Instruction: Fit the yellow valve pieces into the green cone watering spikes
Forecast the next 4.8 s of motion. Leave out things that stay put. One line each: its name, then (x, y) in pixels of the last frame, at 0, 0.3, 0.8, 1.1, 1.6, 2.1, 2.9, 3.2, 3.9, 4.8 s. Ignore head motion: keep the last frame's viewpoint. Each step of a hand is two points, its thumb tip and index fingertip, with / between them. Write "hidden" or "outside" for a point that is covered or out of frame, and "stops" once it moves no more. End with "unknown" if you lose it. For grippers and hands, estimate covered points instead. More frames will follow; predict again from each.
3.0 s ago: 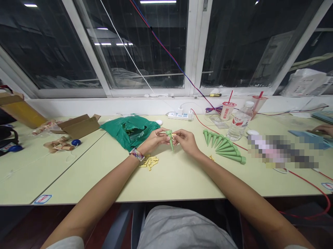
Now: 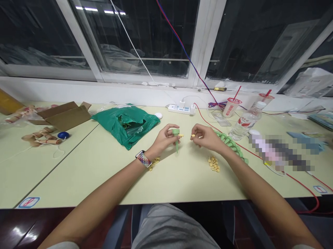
green cone watering spike: (176, 138) (176, 140) (179, 142) (181, 143) (182, 140) (185, 138) (185, 134) (184, 133) (181, 135) (189, 144)
yellow valve tube: (181, 136) (181, 136) (183, 137) (185, 139) (185, 140) (186, 141) (184, 139) (182, 140) (185, 143) (185, 140)
small yellow valve screw: (193, 136) (189, 134) (189, 137) (188, 139) (188, 140) (188, 142) (186, 139) (184, 142) (187, 145) hidden
left hand: (183, 136)/(179, 130) (183, 137)/(180, 131) (184, 138)/(182, 132) (186, 140)/(183, 134) (186, 142)/(184, 134) (188, 141)/(184, 134) (185, 140)/(182, 134) (184, 141)/(182, 135) (186, 142)/(184, 138) (187, 142)/(185, 140)
right hand: (193, 140)/(192, 137) (188, 136)/(187, 134) (189, 138)/(188, 137) (187, 141)/(186, 138) (189, 138)/(188, 137) (190, 137)/(189, 144) (187, 141)/(185, 140) (186, 142)/(185, 145) (187, 145)/(188, 150) (190, 144)/(184, 146)

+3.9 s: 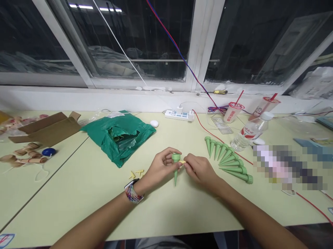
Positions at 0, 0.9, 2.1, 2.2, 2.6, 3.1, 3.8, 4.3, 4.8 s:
green cone watering spike: (176, 167) (193, 190) (194, 193) (195, 193) (197, 197) (192, 188) (179, 136) stops
yellow valve tube: (182, 162) (182, 157) (183, 156) (182, 155) (182, 157) (179, 150) hidden hidden (183, 135)
small yellow valve screw: (185, 163) hidden (186, 158) (186, 157) (184, 158) (181, 150) hidden hidden hidden
left hand: (184, 161)/(181, 155) (184, 161)/(183, 156) (185, 160)/(181, 151) (185, 160)/(180, 150) (186, 161)/(182, 151) (183, 154)/(176, 145) (163, 143)/(161, 133) (165, 144)/(163, 135) (168, 130)/(165, 122)
right hand: (185, 163)/(186, 168) (188, 161)/(182, 163) (184, 160)/(185, 156) (184, 161)/(185, 158) (185, 159)/(187, 164) (182, 160)/(186, 158) (178, 135)/(177, 134) (186, 130)/(188, 130) (206, 137)/(206, 134)

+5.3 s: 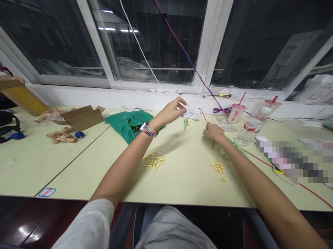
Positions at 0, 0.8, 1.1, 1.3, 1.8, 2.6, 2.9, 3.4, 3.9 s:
green cone watering spike: (204, 133) (171, 98) (170, 99) (174, 101) (188, 103) (197, 99) (192, 97) (197, 99) (196, 101)
left hand: (186, 112)/(187, 107) (176, 92)/(170, 84) (172, 92)/(169, 83) (175, 96)/(172, 87) (184, 98)/(183, 87) (194, 95)/(195, 86) (188, 92)/(188, 82) (192, 97)/(192, 84) (191, 101)/(189, 88)
right hand: (205, 133)/(206, 128) (160, 146)/(164, 136) (166, 161)/(164, 159) (168, 161)/(166, 159) (181, 122)/(184, 120) (193, 97)/(196, 97) (197, 97)/(199, 97) (197, 97)/(198, 97) (194, 99)/(200, 98)

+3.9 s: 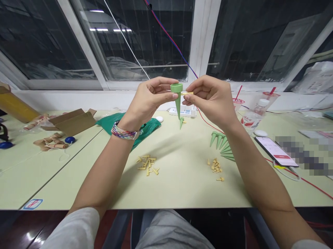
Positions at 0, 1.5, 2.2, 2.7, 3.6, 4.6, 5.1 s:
green cone watering spike: (177, 98) (176, 122) (175, 115) (172, 111) (172, 110) (177, 111) (176, 111)
yellow valve tube: (187, 93) (185, 119) (182, 111) (181, 105) (181, 103) (185, 105) (186, 106)
small yellow valve screw: hidden hidden (199, 119) (190, 106) (190, 103) (190, 105) (190, 106)
left hand: (180, 98)/(178, 84) (180, 123)/(182, 112) (181, 119)/(180, 107) (187, 113)/(178, 101) (186, 111)/(178, 100) (192, 110)/(181, 100) (191, 111)/(182, 101)
right hand: (181, 95)/(189, 94) (212, 156)/(207, 154) (200, 130)/(196, 127) (190, 112)/(190, 108) (191, 110)/(194, 106) (190, 101)/(190, 112) (190, 109)/(192, 113)

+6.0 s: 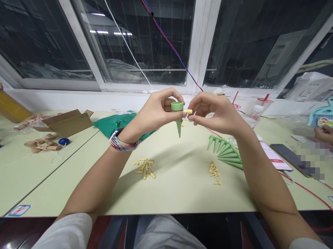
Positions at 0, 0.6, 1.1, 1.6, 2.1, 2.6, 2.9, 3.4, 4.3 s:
green cone watering spike: (178, 116) (178, 117) (180, 118) (181, 119) (182, 118) (187, 130) (186, 129) stops
green cone watering spike: (211, 141) (211, 141) (211, 141) (211, 141) (211, 141) hidden hidden hidden (195, 130)
yellow valve tube: (187, 111) (187, 111) (186, 114) (187, 114) (187, 115) hidden hidden hidden (188, 128)
left hand: (192, 117)/(183, 107) (193, 118)/(183, 107) (196, 119)/(185, 109) (199, 120)/(185, 110) (183, 110)/(179, 98) (172, 113)/(175, 111) (169, 139)/(169, 139) (172, 150)/(170, 145) (180, 132)/(179, 126)
right hand: (189, 117)/(190, 113) (188, 115)/(191, 119) (188, 113)/(192, 122) (186, 118)/(190, 120) (184, 117)/(189, 124) (189, 130)/(191, 130) (191, 130)/(190, 130) (190, 126)/(190, 126) (196, 126)/(198, 126)

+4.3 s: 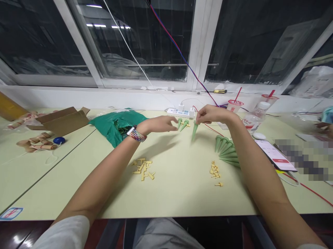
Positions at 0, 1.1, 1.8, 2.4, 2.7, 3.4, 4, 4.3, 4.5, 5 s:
green cone watering spike: (195, 129) (148, 113) (154, 109) (153, 108) (159, 106) (180, 106) (192, 106) (193, 106) (192, 107) (173, 106)
yellow valve tube: hidden hidden hidden (164, 164) (166, 149) (183, 103) (186, 102) (187, 102) (187, 102) (179, 107)
left hand: (179, 130)/(178, 125) (162, 106)/(171, 104) (167, 97)/(171, 100) (166, 97)/(171, 99) (167, 99)/(174, 92) (175, 104)/(179, 93) (183, 104)/(185, 93) (185, 104)/(186, 92) (185, 104)/(187, 92) (178, 104)/(183, 96)
right hand: (196, 125)/(199, 125) (158, 176)/(157, 176) (158, 176)/(158, 178) (170, 166)/(164, 165) (168, 156)/(168, 154) (180, 106)/(184, 106) (180, 102)/(186, 106) (180, 101)/(186, 105) (179, 102)/(186, 105) (213, 155)/(206, 153)

